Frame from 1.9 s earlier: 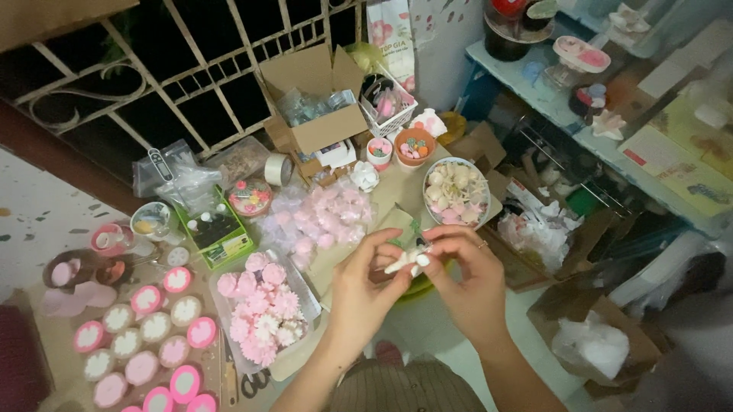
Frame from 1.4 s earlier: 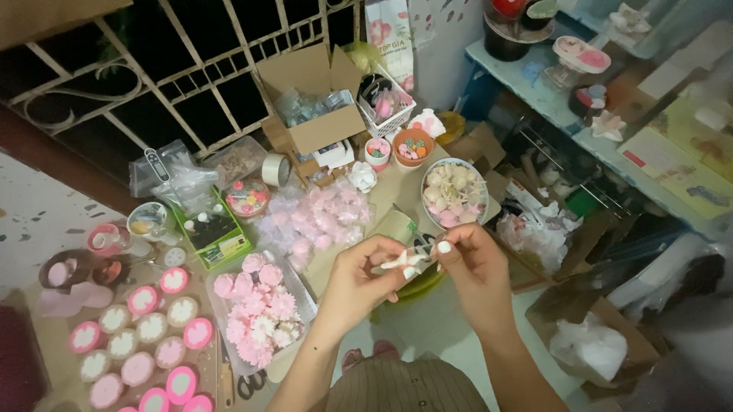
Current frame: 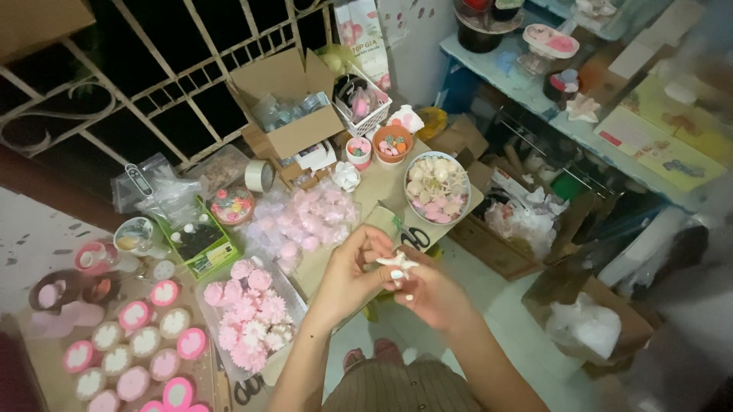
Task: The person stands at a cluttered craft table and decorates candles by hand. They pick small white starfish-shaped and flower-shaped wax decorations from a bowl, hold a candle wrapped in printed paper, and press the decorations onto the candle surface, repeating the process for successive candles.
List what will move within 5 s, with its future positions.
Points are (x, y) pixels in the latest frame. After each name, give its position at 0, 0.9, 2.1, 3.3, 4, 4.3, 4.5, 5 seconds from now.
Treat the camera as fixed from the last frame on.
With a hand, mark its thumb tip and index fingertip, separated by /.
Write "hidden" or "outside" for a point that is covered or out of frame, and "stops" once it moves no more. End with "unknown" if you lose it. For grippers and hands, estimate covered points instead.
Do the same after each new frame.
white wax starfish: (399, 262) (394, 234) (451, 180) (442, 192) hidden hidden hidden hidden
roll of plastic wrap with green print: (353, 259) (353, 259) (353, 259) (350, 291) (355, 279) (358, 278) (349, 272) (349, 270)
left hand: (397, 268)/(392, 250) (391, 239)/(390, 229) (443, 177)/(445, 176) (311, 344)/(304, 348) (322, 335)/(318, 333) (312, 329)/(309, 328) stops
right hand: (404, 262)/(390, 254) (412, 242)/(406, 234) (461, 181)/(457, 173) (438, 193)/(436, 189) (400, 244)/(397, 241) (401, 242)/(398, 241) (402, 249)/(398, 242) (333, 284)/(323, 278)

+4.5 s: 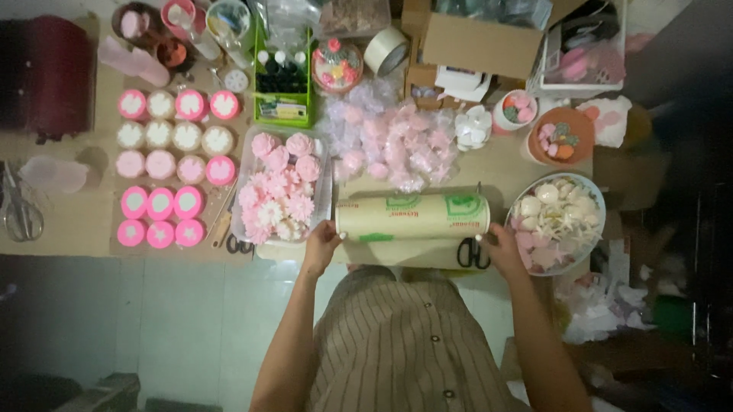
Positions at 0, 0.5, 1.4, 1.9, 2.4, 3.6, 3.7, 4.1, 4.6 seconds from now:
roll of plastic wrap with green print: (412, 216) (413, 219) (411, 212) (410, 211) (403, 205) (406, 232) (404, 235) (415, 234) (418, 234)
left hand: (344, 235)/(341, 231) (347, 238)/(343, 232) (348, 233)/(345, 230) (352, 227)/(349, 206) (355, 232)/(357, 228) (343, 209)/(346, 205) (342, 208)/(348, 204) (342, 203)/(350, 198) (344, 206)/(353, 203)
right hand: (477, 239)/(479, 229) (391, 221)/(386, 208) (388, 209)/(387, 209) (384, 210)/(383, 210) (392, 211)/(392, 208) (460, 210)/(464, 225) (459, 215)/(463, 226) (535, 245)/(540, 241) (550, 243)/(556, 229)

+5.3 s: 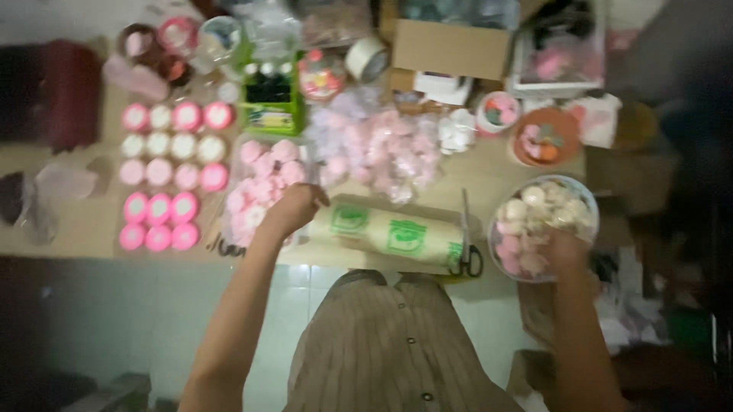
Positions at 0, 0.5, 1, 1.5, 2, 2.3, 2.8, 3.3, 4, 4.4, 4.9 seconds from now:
white wax starfish: hidden (362, 189) (342, 203) (336, 201) (335, 200) (336, 201) (340, 199) (343, 207) stops
roll of plastic wrap with green print: (387, 233) (359, 224) (339, 219) (344, 215) (362, 221) (369, 223) (361, 221) (367, 228) (381, 231) (373, 233) (366, 232)
black-handled scissors: (467, 243) (467, 243) (467, 243) (467, 243) (467, 243) (467, 243) (467, 243) (467, 243) (476, 284) (426, 286) (357, 255)
left hand: (311, 206)/(326, 204) (312, 202)/(329, 200) (311, 199)/(328, 195) (314, 189)/(330, 184) (326, 198)/(336, 190) (326, 200)/(327, 185) (338, 207)/(339, 194) (338, 209)/(342, 205) stops
right hand: (541, 246)/(547, 236) (372, 194)/(367, 185) (349, 206)/(347, 205) (343, 196)/(338, 197) (336, 208)/(332, 182) (340, 209)/(336, 195) (346, 206)/(346, 198) (408, 224)/(412, 214) (472, 301)/(478, 310) (434, 300)/(421, 324) (371, 257)/(349, 280)

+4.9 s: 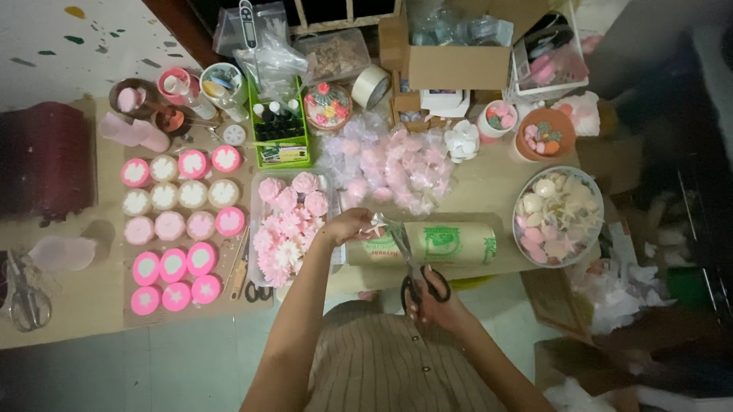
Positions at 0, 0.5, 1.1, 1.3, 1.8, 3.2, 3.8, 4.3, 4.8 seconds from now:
white wax starfish: (376, 224) (376, 222) (375, 220) (376, 220) (373, 214) (464, 204) (499, 212) (509, 220) (505, 235)
roll of plastic wrap with green print: (420, 243) (420, 245) (419, 245) (423, 243) (425, 239) (468, 279) stops
black-handled scissors: (413, 267) (430, 263) (412, 252) (412, 252) (405, 265) (506, 243) hidden hidden hidden
left hand: (373, 224)/(377, 222) (374, 220)/(377, 218) (376, 216)/(376, 218) (377, 216)/(378, 217) (371, 211)/(373, 210) (453, 202)/(456, 198) (489, 210)/(491, 204) (505, 220)/(508, 211) (505, 233)/(499, 227)
right hand: (429, 266)/(408, 292) (450, 282)/(462, 257) (434, 268)/(435, 242) (429, 265)/(428, 242) (420, 277)/(418, 257) (495, 264)/(510, 254) (518, 227)/(513, 210) (521, 215)/(516, 206) (504, 235)/(503, 223)

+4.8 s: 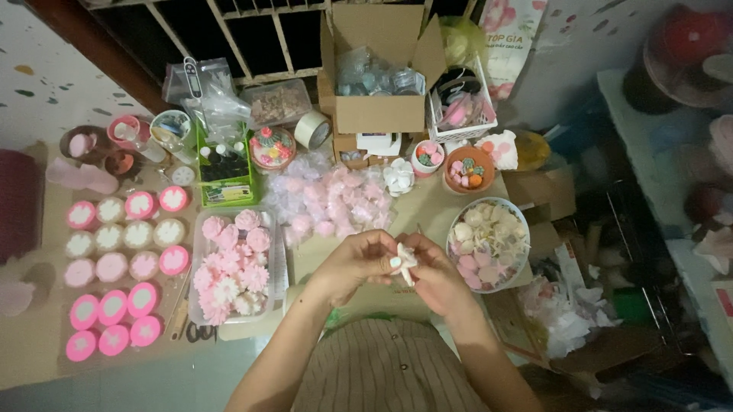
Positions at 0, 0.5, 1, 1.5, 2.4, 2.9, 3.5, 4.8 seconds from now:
white wax starfish: (404, 262) (401, 277) (394, 264) (391, 265) (396, 260) (398, 269) (403, 257) (408, 267)
left hand: (397, 260)/(396, 254) (394, 273)/(395, 258) (396, 270)/(391, 252) (393, 276)/(393, 257) (403, 268)/(405, 252) (402, 282)/(404, 232) (408, 267)/(394, 211) (411, 276)/(412, 263)
right hand: (407, 262)/(406, 250) (407, 271)/(413, 259) (411, 276)/(418, 267) (417, 269)/(417, 264) (409, 253)/(399, 247) (403, 273)/(390, 263) (418, 268)/(414, 264) (439, 255)/(437, 250)

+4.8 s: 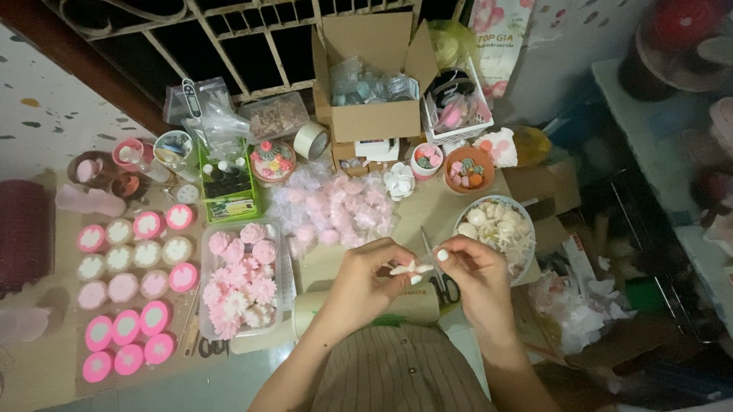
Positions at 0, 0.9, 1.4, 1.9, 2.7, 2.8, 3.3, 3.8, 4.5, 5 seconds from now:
white wax starfish: (410, 269) (412, 284) (429, 286) (451, 280) (525, 239) hidden hidden hidden hidden hidden
left hand: (413, 278)/(412, 265) (411, 287)/(426, 260) (435, 290)/(442, 278) (449, 289)/(445, 275) (322, 290)/(320, 286) (316, 294)/(314, 290) (298, 306)/(297, 302) (297, 313)/(296, 308) stops
right hand: (440, 255)/(439, 250) (413, 273)/(407, 272) (438, 287)/(426, 289) (461, 292)/(457, 286) (501, 248)/(509, 250) (499, 246)/(508, 248) (497, 242)/(510, 246) (502, 258)/(514, 257) (488, 252)/(496, 242) (499, 246)/(500, 238)

